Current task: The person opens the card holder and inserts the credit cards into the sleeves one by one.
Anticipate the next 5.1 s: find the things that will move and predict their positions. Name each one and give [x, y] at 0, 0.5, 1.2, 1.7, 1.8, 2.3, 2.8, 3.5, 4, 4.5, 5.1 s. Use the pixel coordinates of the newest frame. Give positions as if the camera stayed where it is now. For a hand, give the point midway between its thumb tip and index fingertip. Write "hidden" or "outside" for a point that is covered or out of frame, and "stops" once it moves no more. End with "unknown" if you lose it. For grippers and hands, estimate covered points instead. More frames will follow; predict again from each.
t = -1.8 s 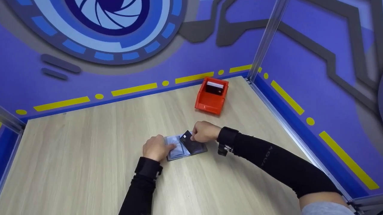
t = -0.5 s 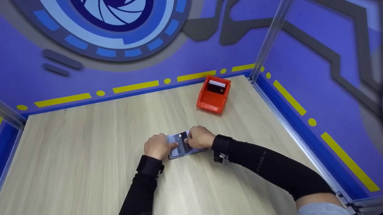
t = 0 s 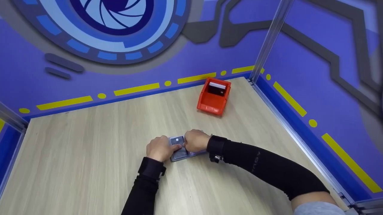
right hand: [190, 148] [190, 145] [198, 138] [197, 138] [197, 138] [198, 136] [185, 137] [178, 137] [187, 125] [215, 93] [219, 91]

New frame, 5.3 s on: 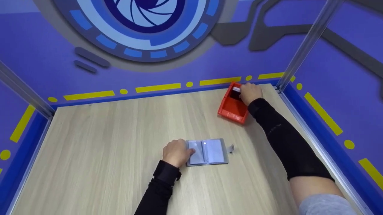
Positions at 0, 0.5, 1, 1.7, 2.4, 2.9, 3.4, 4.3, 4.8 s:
black credit card: [235, 95] [238, 94] [229, 105] [209, 150] [202, 154] [198, 155] stops
right hand: [244, 96] [244, 95] [234, 109] [218, 149] [212, 153] [208, 156] [207, 156] [218, 146] [216, 146]

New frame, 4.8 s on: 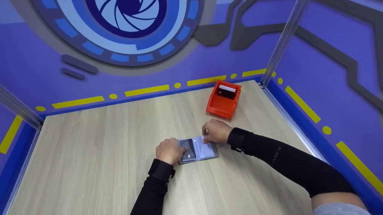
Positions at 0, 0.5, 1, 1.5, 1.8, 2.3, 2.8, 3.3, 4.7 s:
right hand: [206, 142] [208, 140] [194, 141] [189, 143] [189, 141] [198, 126] [227, 99] [229, 95] [227, 99]

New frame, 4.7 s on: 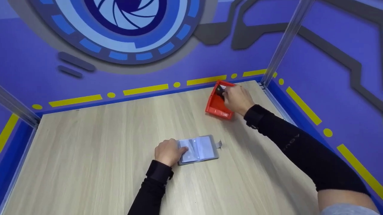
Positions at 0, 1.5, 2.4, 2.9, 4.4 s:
black credit card: [221, 93] [205, 145] [204, 146] [204, 145] [188, 150]
right hand: [227, 100] [212, 146] [213, 147] [212, 146] [200, 152]

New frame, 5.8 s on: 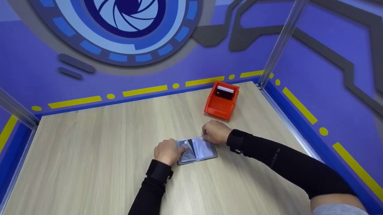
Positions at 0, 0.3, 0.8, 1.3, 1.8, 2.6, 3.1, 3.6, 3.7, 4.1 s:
black credit card: [224, 94] [224, 94] [224, 94] [224, 94] [224, 94] [224, 94] [222, 92] [221, 90] [222, 90] [211, 109]
right hand: [207, 141] [207, 139] [192, 140] [187, 143] [193, 127] [228, 95] [230, 92] [229, 96] [229, 95] [218, 114]

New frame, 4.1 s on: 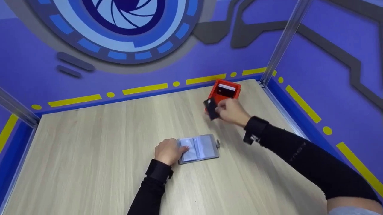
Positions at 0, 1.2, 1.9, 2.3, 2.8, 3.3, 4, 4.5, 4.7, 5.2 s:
black credit card: [211, 109] [200, 145] [194, 148] [190, 149] stops
right hand: [219, 113] [209, 147] [206, 148] [202, 150] [201, 151] [204, 127] [214, 117] [209, 139] stops

